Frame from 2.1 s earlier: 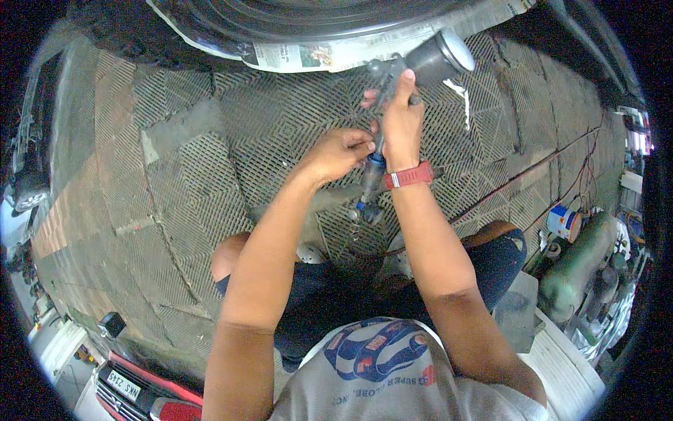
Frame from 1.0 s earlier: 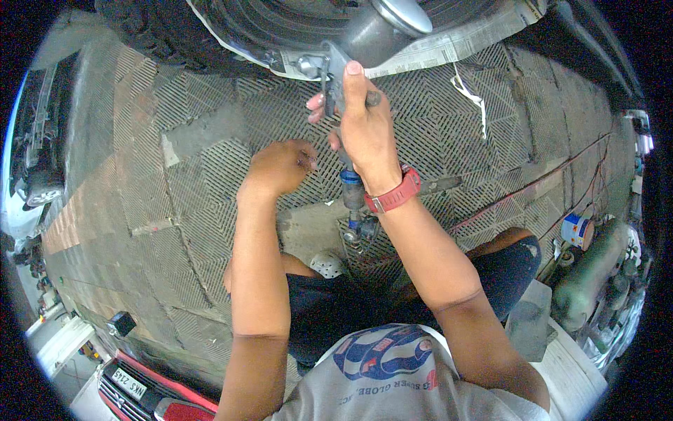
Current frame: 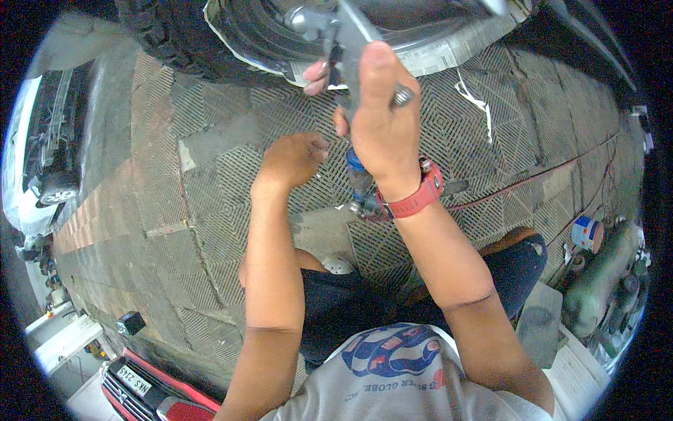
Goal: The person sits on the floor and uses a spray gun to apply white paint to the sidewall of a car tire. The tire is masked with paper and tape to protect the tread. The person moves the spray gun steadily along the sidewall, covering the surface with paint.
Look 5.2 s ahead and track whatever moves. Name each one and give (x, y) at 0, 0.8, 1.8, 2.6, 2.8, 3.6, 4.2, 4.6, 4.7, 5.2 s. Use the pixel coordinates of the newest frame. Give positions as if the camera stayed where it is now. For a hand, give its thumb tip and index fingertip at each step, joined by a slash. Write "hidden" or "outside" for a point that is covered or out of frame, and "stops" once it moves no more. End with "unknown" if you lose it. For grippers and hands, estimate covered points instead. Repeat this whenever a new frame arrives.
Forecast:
metal paint spray gun with cup and red air hose: (352, 47) (353, 54) (504, 55) (511, 48) (521, 61) (499, 75) (506, 69) (487, 63) (473, 74) (492, 50)
left hand: (321, 155)/(319, 146) (319, 156)/(320, 151) (349, 158)/(346, 148) (341, 154)/(345, 144) (340, 154)/(343, 144) (343, 148)/(346, 140) (343, 146)/(346, 136) (342, 143)/(343, 135) stops
right hand: (380, 39)/(318, 60) (352, 60)/(340, 25) (534, 71)/(473, 31) (552, 71)/(510, 19) (553, 79)/(503, 39) (521, 76)/(485, 65) (531, 70)/(494, 59) (505, 57)/(476, 63) (486, 65)/(459, 74) (502, 32)/(480, 49)

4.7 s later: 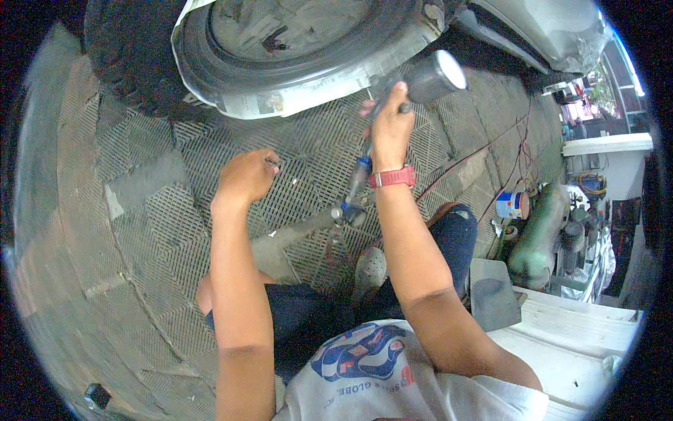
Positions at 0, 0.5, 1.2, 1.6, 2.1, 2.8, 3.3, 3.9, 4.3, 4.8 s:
metal paint spray gun with cup and red air hose: (388, 91) (406, 69) (311, 104) (374, 84) (351, 96) (377, 95) (302, 115) (278, 105) (278, 87) (280, 80)
left hand: (272, 169)/(271, 161) (276, 166)/(273, 158) (272, 172)/(270, 163) (272, 169)/(270, 159) (273, 168)/(272, 160) (277, 167)/(276, 160) (272, 173)/(270, 164) (260, 173)/(260, 168) (247, 190)/(248, 179) (233, 215)/(226, 198)
right hand: (400, 81)/(375, 92) (416, 53)/(394, 68) (321, 87)/(304, 108) (379, 71)/(365, 89) (354, 86)/(343, 103) (378, 85)/(367, 103) (310, 102)/(291, 121) (287, 91)/(263, 112) (290, 88)/(261, 78) (287, 88)/(265, 62)

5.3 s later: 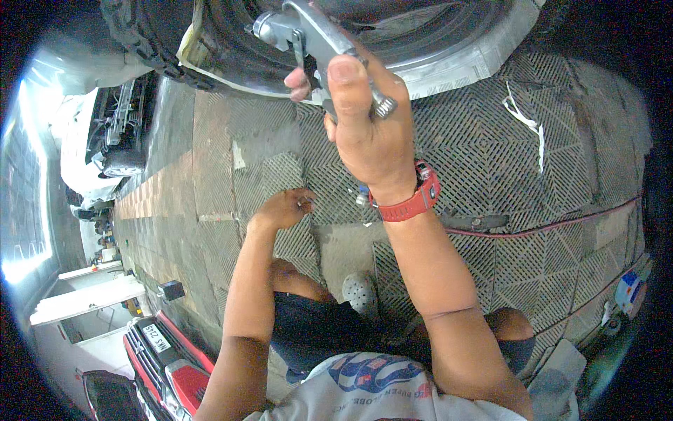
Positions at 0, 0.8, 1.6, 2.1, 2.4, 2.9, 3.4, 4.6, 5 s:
metal paint spray gun with cup and red air hose: (324, 51) (332, 28) (338, 26) (374, 23) (430, 16) (535, 72) (480, 33) (495, 102) (524, 91)
left hand: (310, 207)/(312, 195) (307, 213)/(309, 203) (303, 221)/(306, 211) (303, 220)/(305, 209) (300, 220)/(306, 211) (306, 216)/(310, 206) (304, 216)/(307, 207) (366, 175)/(370, 166) (364, 175)/(369, 168)
right hand: (310, 67)/(305, 30) (316, 53)/outside (330, 41)/outside (366, 44)/outside (440, 25)/outside (566, 92)/(516, 53) (544, 68)/(440, 6) (521, 96)/(486, 95) (540, 81)/(511, 86)

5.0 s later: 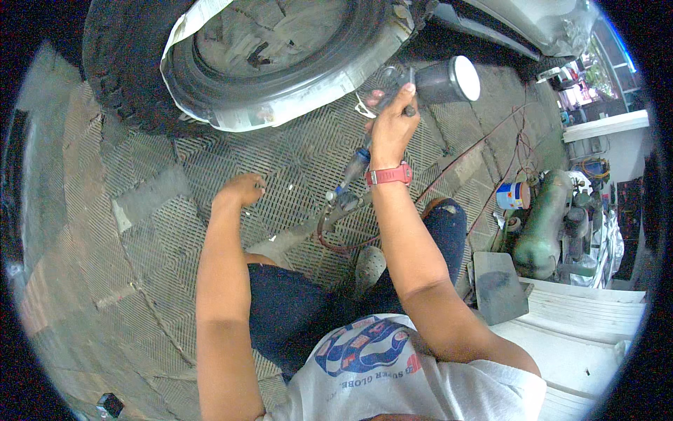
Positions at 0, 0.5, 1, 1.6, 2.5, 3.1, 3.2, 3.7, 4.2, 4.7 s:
metal paint spray gun with cup and red air hose: (395, 89) (344, 113) (394, 89) (313, 120) (295, 92) (274, 103) (260, 104) (239, 92) (272, 50) (344, 47)
left hand: (260, 193)/(261, 187) (264, 194)/(263, 186) (260, 194)/(260, 187) (259, 196)/(259, 188) (261, 197)/(261, 189) (260, 199)/(260, 190) (260, 201)/(259, 192) (255, 205)/(255, 196) stops
right hand: (406, 82)/(384, 89) (354, 104)/(338, 117) (403, 82)/(383, 89) (316, 114)/(305, 125) (294, 77)/(286, 95) (270, 90)/(265, 105) (261, 96)/(256, 111) (234, 93)/(229, 92) (273, 41)/(252, 57) (365, 33)/(318, 33)

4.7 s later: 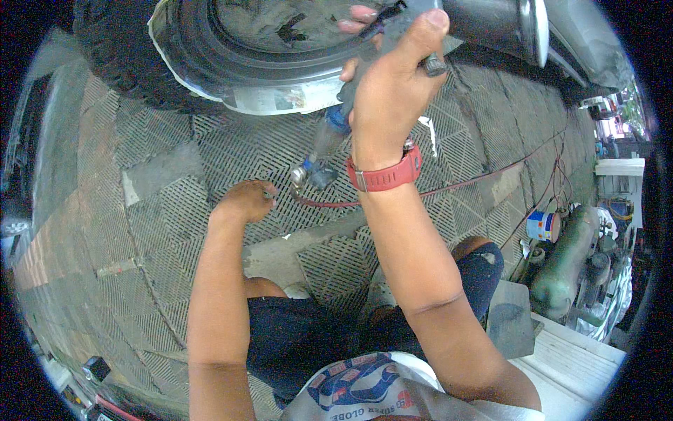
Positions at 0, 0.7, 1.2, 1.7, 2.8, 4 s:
metal paint spray gun with cup and red air hose: (405, 23) (363, 27) (442, 25) (457, 39) (387, 94) (334, 103)
right hand: (440, 7)/(369, 1) outside/(328, 12) (472, 22)/(421, 11) (486, 41)/(437, 29) (401, 85)/(372, 94) (333, 86)/(325, 98)

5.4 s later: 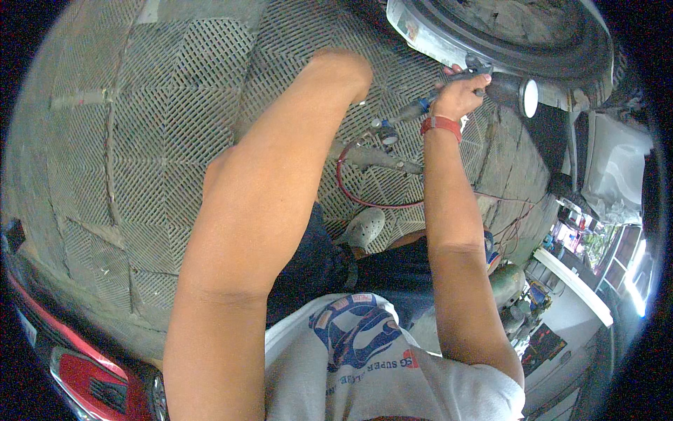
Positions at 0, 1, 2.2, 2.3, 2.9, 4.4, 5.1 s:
metal paint spray gun with cup and red air hose: (471, 75) (464, 27) (464, 63) (463, 60) (491, 106) (527, 125) (493, 107)
right hand: (489, 73)/(466, 66) (487, 25)/(446, 21) (481, 65)/(446, 58) (484, 64)/(447, 56) (507, 107)/(482, 96) (542, 132)/(517, 116) (508, 112)/(483, 100)

